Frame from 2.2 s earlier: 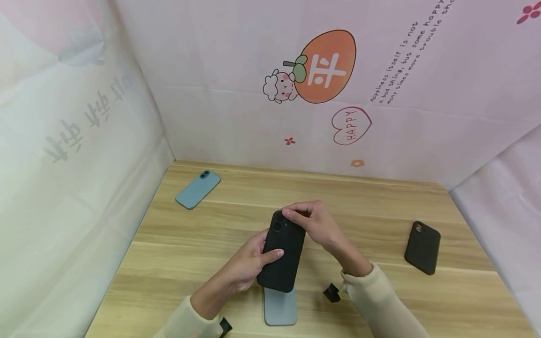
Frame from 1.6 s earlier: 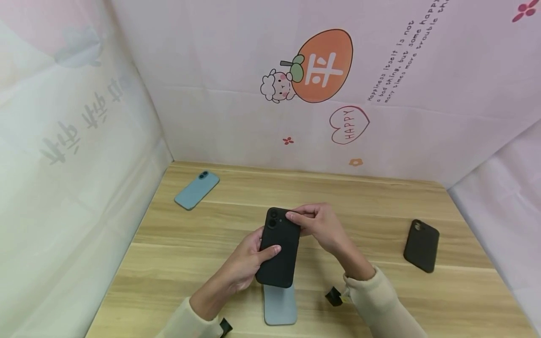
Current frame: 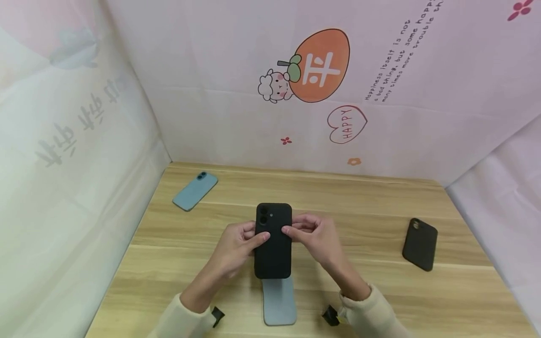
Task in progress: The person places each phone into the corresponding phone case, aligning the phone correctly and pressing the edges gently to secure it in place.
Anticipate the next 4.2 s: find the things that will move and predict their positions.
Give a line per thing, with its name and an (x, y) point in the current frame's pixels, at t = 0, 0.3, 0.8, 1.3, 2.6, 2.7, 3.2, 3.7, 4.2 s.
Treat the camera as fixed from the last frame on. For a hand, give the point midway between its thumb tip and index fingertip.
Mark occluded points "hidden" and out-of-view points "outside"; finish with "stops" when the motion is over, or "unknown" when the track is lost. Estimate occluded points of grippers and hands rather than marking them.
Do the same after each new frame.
phone in black case: (273, 240) (267, 231) (267, 232) (270, 245) (271, 225) (271, 224) (272, 232) stops
left hand: (276, 231) (268, 223) (268, 224) (268, 224) (261, 210) (260, 210) (265, 225) stops
right hand: (290, 227) (285, 239) (282, 245) (287, 258) (302, 223) stops

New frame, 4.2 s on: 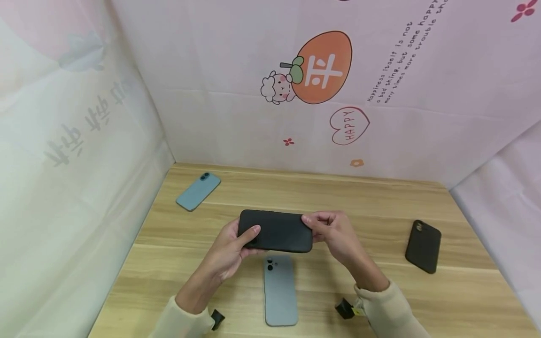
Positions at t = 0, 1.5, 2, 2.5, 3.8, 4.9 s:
phone in black case: (276, 231) (271, 223) (271, 224) (271, 231) (256, 249) (239, 280)
right hand: (306, 222) (299, 239) (297, 241) (295, 225) (272, 249) (258, 281)

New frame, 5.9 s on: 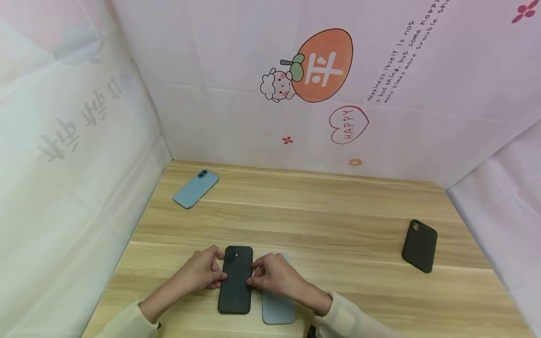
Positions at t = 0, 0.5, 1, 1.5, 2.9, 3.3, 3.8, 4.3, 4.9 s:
light blue phone: (196, 189) (196, 189) (196, 189) (196, 189) (199, 187) (198, 189) (198, 189) (204, 189) (222, 204)
black phone case: (419, 246) (419, 246) (419, 246) (419, 246) (422, 248) (419, 243) (416, 243) (410, 238) (386, 229)
left hand: (230, 269) (230, 262) (206, 218) (193, 193) (199, 192) (200, 191) (199, 184) (210, 186) (232, 200)
right hand: (254, 276) (266, 266) (335, 228) (410, 223) (424, 246) (423, 239) (422, 239) (414, 234) (387, 223)

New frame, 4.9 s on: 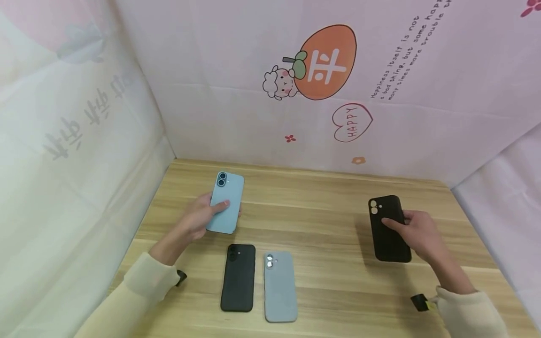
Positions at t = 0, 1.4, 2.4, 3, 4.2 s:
light blue phone: (225, 202) (265, 234) (274, 240) (276, 241) (284, 253)
black phone case: (389, 228) (301, 228) (275, 229) (275, 230) (285, 248)
left hand: (235, 198) (272, 226) (275, 217) (278, 223) (292, 241)
right hand: (391, 222) (301, 220) (280, 218) (290, 208) (290, 214)

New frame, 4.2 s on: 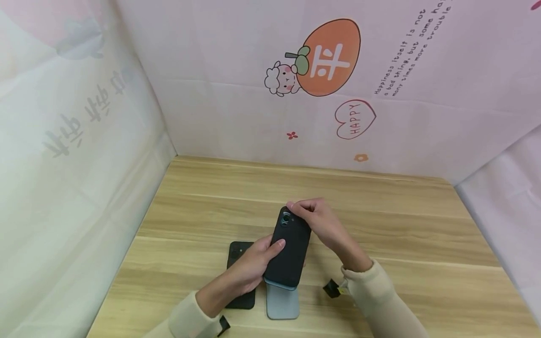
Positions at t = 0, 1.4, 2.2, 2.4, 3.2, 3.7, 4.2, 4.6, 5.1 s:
black phone case: (287, 246) (282, 243) (284, 244) (284, 244) (283, 237) (278, 223) (280, 240) (283, 249) (281, 228)
left hand: (294, 239) (289, 236) (291, 238) (290, 235) (284, 227) (275, 217) (274, 223) (279, 231) (271, 215)
right hand: (292, 212) (298, 212) (301, 213) (301, 214) (299, 217) (292, 237) (298, 251) (301, 253) (310, 223)

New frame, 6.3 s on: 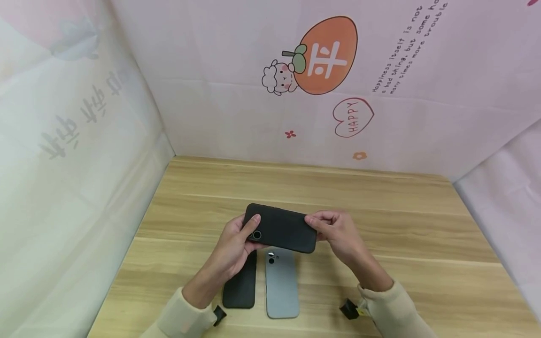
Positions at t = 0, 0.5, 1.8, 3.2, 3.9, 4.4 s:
black phone case: (280, 228) (276, 224) (272, 221) (271, 246) (301, 260) (312, 272)
left hand: (268, 214) (263, 211) (260, 209) (268, 233) (299, 249) (313, 263)
right hand: (309, 222) (304, 228) (298, 244) (282, 244) (315, 260) (326, 274)

